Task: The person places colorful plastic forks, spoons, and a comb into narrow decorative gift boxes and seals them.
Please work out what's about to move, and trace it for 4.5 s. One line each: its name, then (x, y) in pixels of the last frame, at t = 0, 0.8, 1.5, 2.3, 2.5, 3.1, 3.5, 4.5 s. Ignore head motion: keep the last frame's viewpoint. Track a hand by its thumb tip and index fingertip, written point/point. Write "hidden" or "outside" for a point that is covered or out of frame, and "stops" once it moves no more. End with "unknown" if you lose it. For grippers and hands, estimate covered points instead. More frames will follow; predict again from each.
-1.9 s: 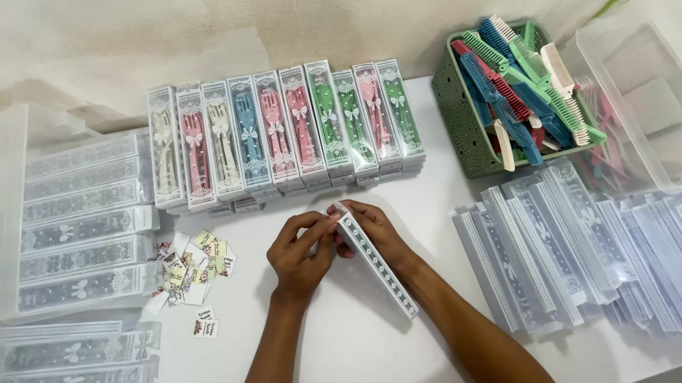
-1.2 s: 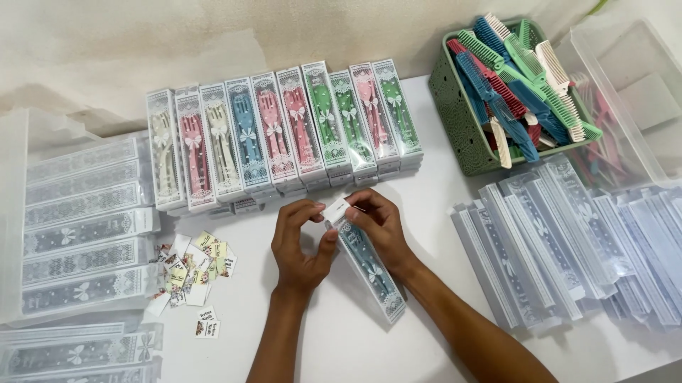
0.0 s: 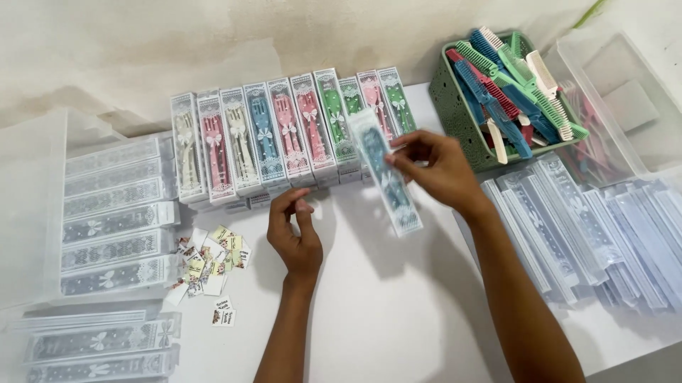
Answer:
clear gift box with blue cutlery: (386, 173) (359, 115) stops
clear lace-patterned gift box: hidden hidden hidden (130, 143) (121, 75) (344, 241) (352, 252) (360, 251)
left hand: (301, 203)/(304, 194) (311, 200)/(315, 195) (174, 133)/(180, 125) (126, 100)/(116, 95) (83, 33)/(80, 33) (338, 171)/(347, 167) (339, 193)/(341, 190) (334, 187)/(340, 189)
right hand: (388, 164)/(390, 152) (379, 103)/(378, 101) (374, 178)/(373, 174) (373, 178)/(373, 175) (373, 177)/(372, 174) (371, 184)/(371, 180) (357, 201)/(349, 197) (354, 200)/(353, 190)

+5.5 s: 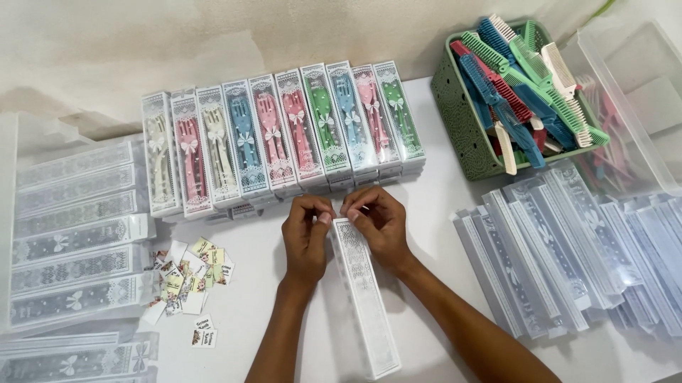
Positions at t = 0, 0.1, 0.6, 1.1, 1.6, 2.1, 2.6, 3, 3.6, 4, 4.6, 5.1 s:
clear lace-patterned gift box: (365, 295) (359, 296) (369, 286) (355, 273) (348, 281) stops
left hand: (325, 215)/(325, 212) (325, 214)/(325, 210) (324, 213)/(337, 194) (335, 207)/(335, 199) (331, 207)/(332, 212) stops
right hand: (351, 213)/(356, 211) (351, 214)/(355, 210) (350, 210)/(349, 204) (349, 203)/(350, 194) (346, 206)/(349, 192) (634, 6)/(627, 16) (595, 98)/(608, 89) (615, 110)/(614, 98) (601, 96)/(606, 82) (588, 101)/(600, 93) (613, 60)/(623, 65) (584, 92)/(598, 80)

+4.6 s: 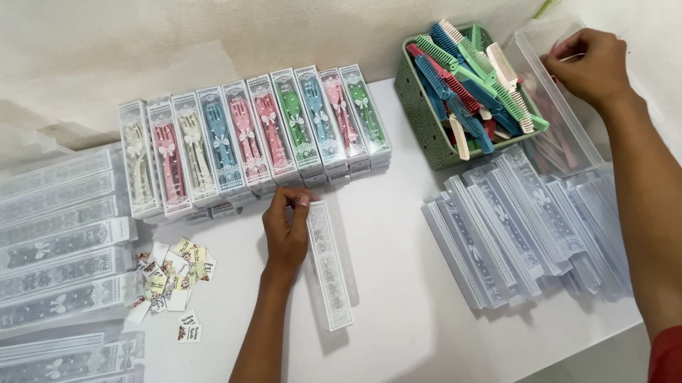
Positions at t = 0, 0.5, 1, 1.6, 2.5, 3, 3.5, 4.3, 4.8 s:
pink plastic spoon and fork: hidden hidden hidden hidden hidden (547, 55) (493, 9) (317, 153) (305, 149)
right hand: (552, 55)/(561, 59) (533, 85)/(545, 75) (547, 100)/(550, 85) (530, 87)/(544, 77) (526, 94)/(537, 84) (546, 63)/(559, 58) outside (314, 142)/(308, 128) (299, 135)/(297, 122)

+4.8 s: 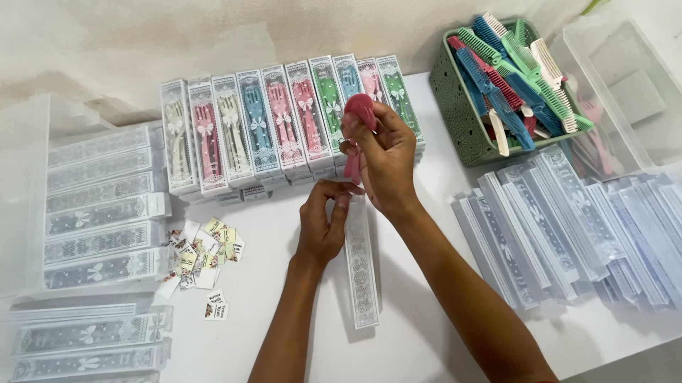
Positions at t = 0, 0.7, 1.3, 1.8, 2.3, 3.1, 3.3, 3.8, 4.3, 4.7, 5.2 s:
pink plastic spoon and fork: (356, 136) (357, 142) (352, 153) (354, 157) (349, 193) (353, 219) (355, 233) (360, 250) stops
right hand: (352, 121)/(349, 109) (377, 128)/(361, 106) (357, 129)/(347, 123) (357, 134)/(354, 97) (354, 160)/(334, 143) (345, 168)/(344, 169) (351, 181)/(350, 182) (366, 162)/(361, 163) (641, 9)/(636, 8) (598, 127)/(611, 119) (639, 112)/(648, 109)

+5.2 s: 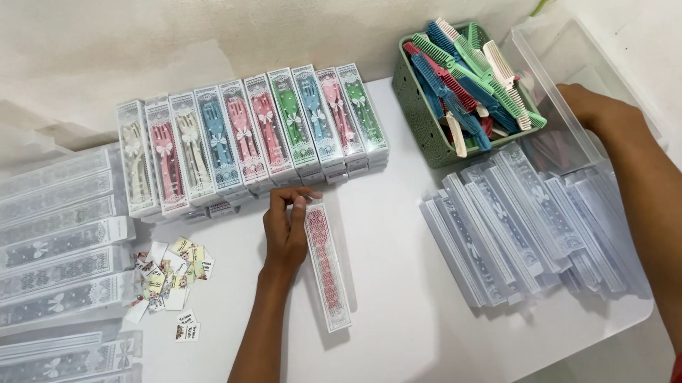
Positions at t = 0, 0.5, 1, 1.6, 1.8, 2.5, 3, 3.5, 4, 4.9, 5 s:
clear lace-patterned gift box: (327, 267) (326, 266) (323, 264) (323, 262) (324, 263) (297, 272) (290, 275) (293, 273) (293, 273) (311, 272) (311, 271)
pink plastic spoon and fork: (325, 260) (324, 259) (320, 258) (321, 256) (322, 257) (294, 265) (287, 268) (290, 266) (290, 266) (309, 265) (310, 264)
pair of pink chopsticks: hidden hidden hidden hidden (577, 55) (338, 185) (319, 230) (315, 230) (303, 224) (323, 162) (320, 150)
left hand: (299, 198)/(304, 199) (300, 197)/(304, 200) (294, 196)/(300, 199) (294, 193)/(300, 196) (295, 195)/(301, 197) (257, 201)/(263, 203) (255, 205)/(261, 207) (257, 206)/(262, 207) (257, 204)/(262, 205) (279, 198)/(283, 203) (282, 197)/(286, 200)
right hand: (588, 103)/(596, 100) (552, 83)/(554, 80) (542, 106)/(547, 99) (539, 99)/(547, 97) (557, 63)/(569, 66) (332, 190)/(327, 191) (326, 248)/(344, 247) (308, 227)/(327, 213) (309, 232)/(318, 226) (318, 158)/(316, 143) (320, 135)/(319, 120)

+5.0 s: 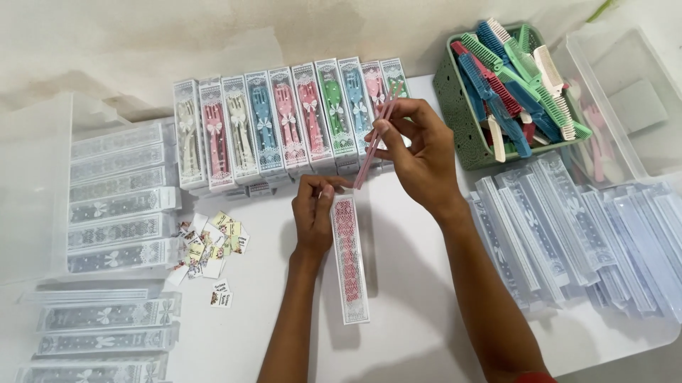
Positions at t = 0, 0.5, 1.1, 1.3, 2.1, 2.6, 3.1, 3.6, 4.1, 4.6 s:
clear lace-patterned gift box: (350, 259) (345, 256) (347, 257) (350, 255) (353, 256) (349, 253) (352, 249) (354, 244) (358, 240) (361, 236)
pink plastic spoon and fork: (348, 251) (344, 249) (346, 250) (349, 259) (354, 262) (350, 260) (353, 255) (354, 248) (359, 244) (362, 241)
pair of pink chopsticks: (374, 144) (362, 133) (343, 152) (337, 172) (342, 218) (345, 237) (351, 246) (354, 242) (359, 238) (361, 235)
left hand: (327, 185)/(330, 189) (331, 187)/(334, 191) (332, 189)/(337, 188) (331, 189)/(334, 191) (333, 191)/(334, 192) (328, 188)/(331, 189) (328, 187)/(329, 186) (334, 183)/(332, 179) (337, 184)/(331, 175) (342, 184)/(344, 179)
right hand: (376, 129)/(376, 115) (368, 120)/(374, 102) (341, 148)/(347, 102) (336, 156)/(334, 120) (339, 177)/(332, 146) (341, 180)/(335, 178) (354, 199)/(352, 188) (352, 199)/(348, 189) (351, 196)/(353, 175) (356, 193)/(360, 168)

